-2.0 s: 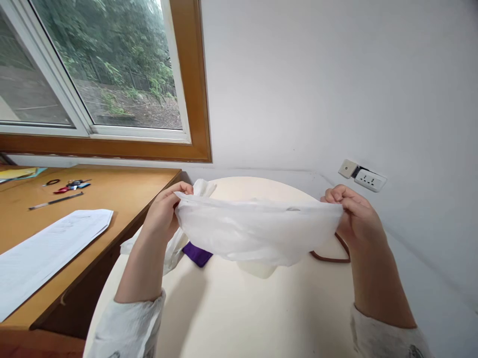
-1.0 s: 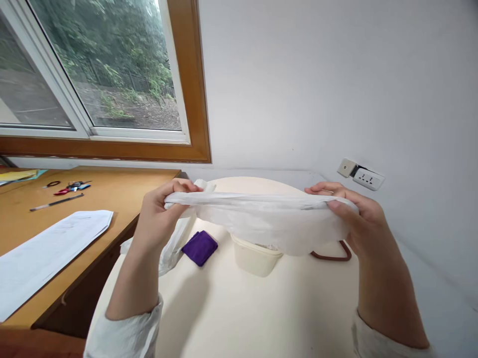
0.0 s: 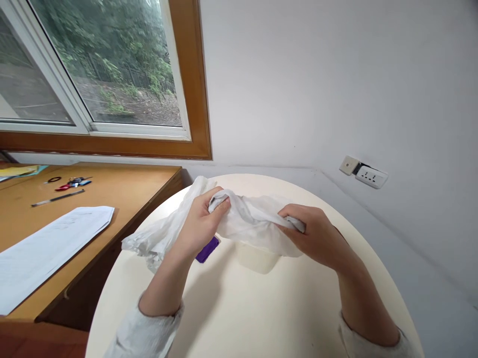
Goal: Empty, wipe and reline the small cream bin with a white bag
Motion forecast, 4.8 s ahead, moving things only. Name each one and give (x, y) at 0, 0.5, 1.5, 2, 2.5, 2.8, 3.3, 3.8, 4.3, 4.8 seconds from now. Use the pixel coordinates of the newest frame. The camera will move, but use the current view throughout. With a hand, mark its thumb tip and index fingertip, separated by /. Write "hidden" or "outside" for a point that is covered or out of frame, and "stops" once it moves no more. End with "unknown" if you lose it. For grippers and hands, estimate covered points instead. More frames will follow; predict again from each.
white plastic bag with rubbish: (258, 225) (273, 222) (285, 213) (273, 216) (290, 216) (297, 209) (272, 190) outside (235, 325) (213, 289)
left hand: (231, 200)/(225, 211) (259, 222)/(267, 214) (287, 248)/(273, 192) (302, 210)/(280, 168) (292, 206)/(290, 207) (288, 201)/(289, 200) (258, 164)/(262, 154) (249, 329)/(260, 318) (254, 288)/(268, 261) (228, 260)/(231, 262)
right hand: (281, 225)/(284, 231) (271, 244)/(277, 221) (283, 178)/(283, 188) (240, 146)/(253, 155) (297, 87)/(313, 108) (321, 68)/(335, 96) (347, 41)/(352, 79) (311, 223)/(317, 233) (287, 253)/(282, 252) (253, 218)/(255, 220)

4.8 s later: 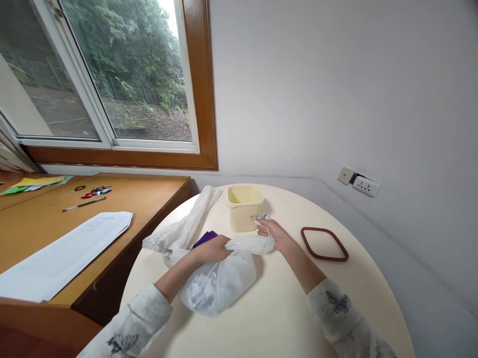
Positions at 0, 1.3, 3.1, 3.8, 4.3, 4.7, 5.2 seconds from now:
white plastic bag with rubbish: (223, 278) (248, 295) (281, 283) (260, 281) (261, 288) (261, 293) (268, 277)
left hand: (235, 255)/(237, 258) (250, 274)/(267, 281) (266, 254)/(273, 226) (256, 245)/(248, 258) (247, 257)/(257, 253) (254, 270)/(254, 280) (256, 260)/(259, 252)
right hand: (256, 219)/(258, 222) (287, 221)/(278, 206) unknown

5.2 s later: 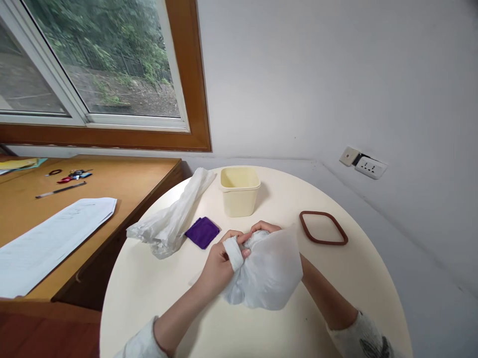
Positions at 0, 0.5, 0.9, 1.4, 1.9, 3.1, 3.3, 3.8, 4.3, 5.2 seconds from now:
white plastic bag with rubbish: (265, 271) (257, 274) (240, 248) (243, 255) (243, 257) (245, 266) (246, 269) (247, 266) (246, 266) (245, 258)
left hand: (252, 252)/(255, 243) (253, 258)/(250, 256) (245, 253)/(244, 255) (246, 255)/(248, 241) (247, 252)/(248, 252) (248, 259)/(245, 271) (248, 261)/(248, 272) (249, 258)/(256, 246) (245, 256)/(250, 259) (241, 260)/(247, 264)
right hand: (250, 251)/(251, 239) (258, 237)/(260, 221) (251, 278)/(237, 276) (258, 247)/(250, 233) (260, 250)/(252, 244) (258, 257)/(250, 250) (258, 260)/(257, 259) (261, 250)/(257, 248) (252, 256)/(252, 258) (251, 257)/(253, 262)

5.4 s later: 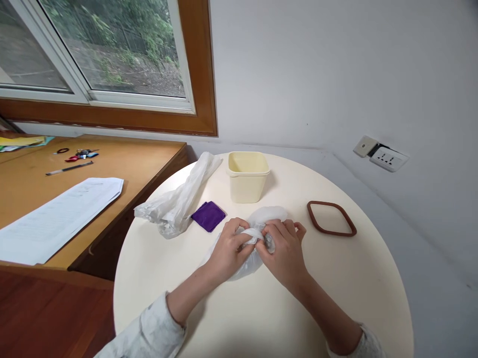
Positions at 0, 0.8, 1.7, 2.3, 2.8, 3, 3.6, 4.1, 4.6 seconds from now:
white plastic bag with rubbish: (254, 242) (246, 256) (255, 268) (257, 263) (256, 262) (256, 260) (254, 255) (252, 257) (252, 264)
left hand: (252, 240)/(258, 244) (245, 225)/(244, 231) (269, 262)/(267, 229) (261, 247)/(265, 243) (261, 249)/(260, 236) (259, 246)/(256, 234) (252, 237)/(251, 233) (251, 236)/(251, 232) (250, 241)/(250, 241)
right hand: (266, 237)/(265, 239) (263, 238)/(263, 238) (264, 246)/(256, 236) (273, 234)/(275, 236) (280, 225)/(282, 227) (285, 221)/(287, 224) (283, 223)/(284, 215) (265, 234)/(265, 217) (269, 247)/(264, 232)

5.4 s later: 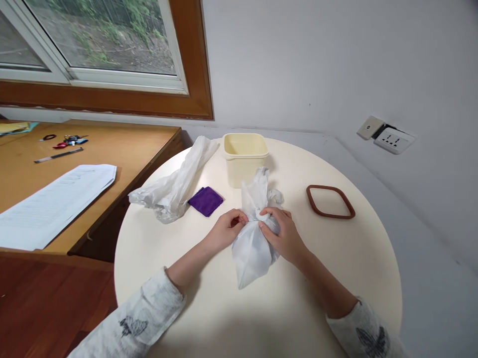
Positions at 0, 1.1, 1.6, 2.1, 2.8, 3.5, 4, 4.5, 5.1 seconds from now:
white plastic bag with rubbish: (254, 239) (307, 180) (290, 157) (300, 156) stops
left hand: (248, 223)/(249, 225) (245, 219)/(245, 223) (243, 220)/(243, 223) (244, 219)/(244, 223) (245, 219)/(245, 224) (215, 201)/(216, 202) (202, 209)/(214, 204) (203, 212)/(216, 202) (207, 207)/(214, 205)
right hand: (263, 224)/(261, 217) (321, 160)/(327, 157) (299, 151)/(299, 147) (298, 171)/(294, 170) (271, 211)/(272, 213) (267, 213)/(274, 216) (267, 210)/(273, 214) (270, 205)/(275, 208) (270, 205)/(273, 208)

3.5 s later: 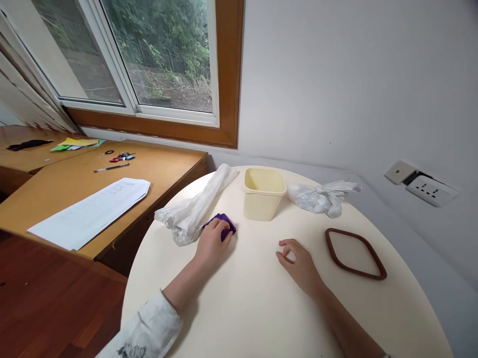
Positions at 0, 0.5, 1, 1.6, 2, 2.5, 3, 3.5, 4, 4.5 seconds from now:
purple cloth: (222, 225) (223, 225) (225, 227) (226, 226) (253, 256) (274, 251) (280, 241) (281, 242) (335, 233) (282, 238)
small cream bin: (264, 193) (264, 193) (264, 193) (264, 193) (264, 193) (264, 193) (264, 193) (266, 192) (280, 194) (300, 228)
left hand: (230, 231)/(231, 232) (217, 236)/(228, 232) (217, 240)/(231, 231) (221, 235)/(228, 233) (247, 247)/(254, 252) (243, 221)/(237, 209) (254, 200)/(236, 168) (259, 199)/(251, 189) (271, 215)/(265, 201) (283, 254)/(280, 240)
right hand: (280, 253)/(288, 259) (281, 250)/(287, 255) (285, 245)/(289, 249) (285, 245)/(288, 249) (251, 265)/(255, 246) (278, 244)/(277, 240) (288, 235)/(287, 230) (290, 235)/(290, 231) (343, 228)/(344, 226) (300, 252)/(286, 249)

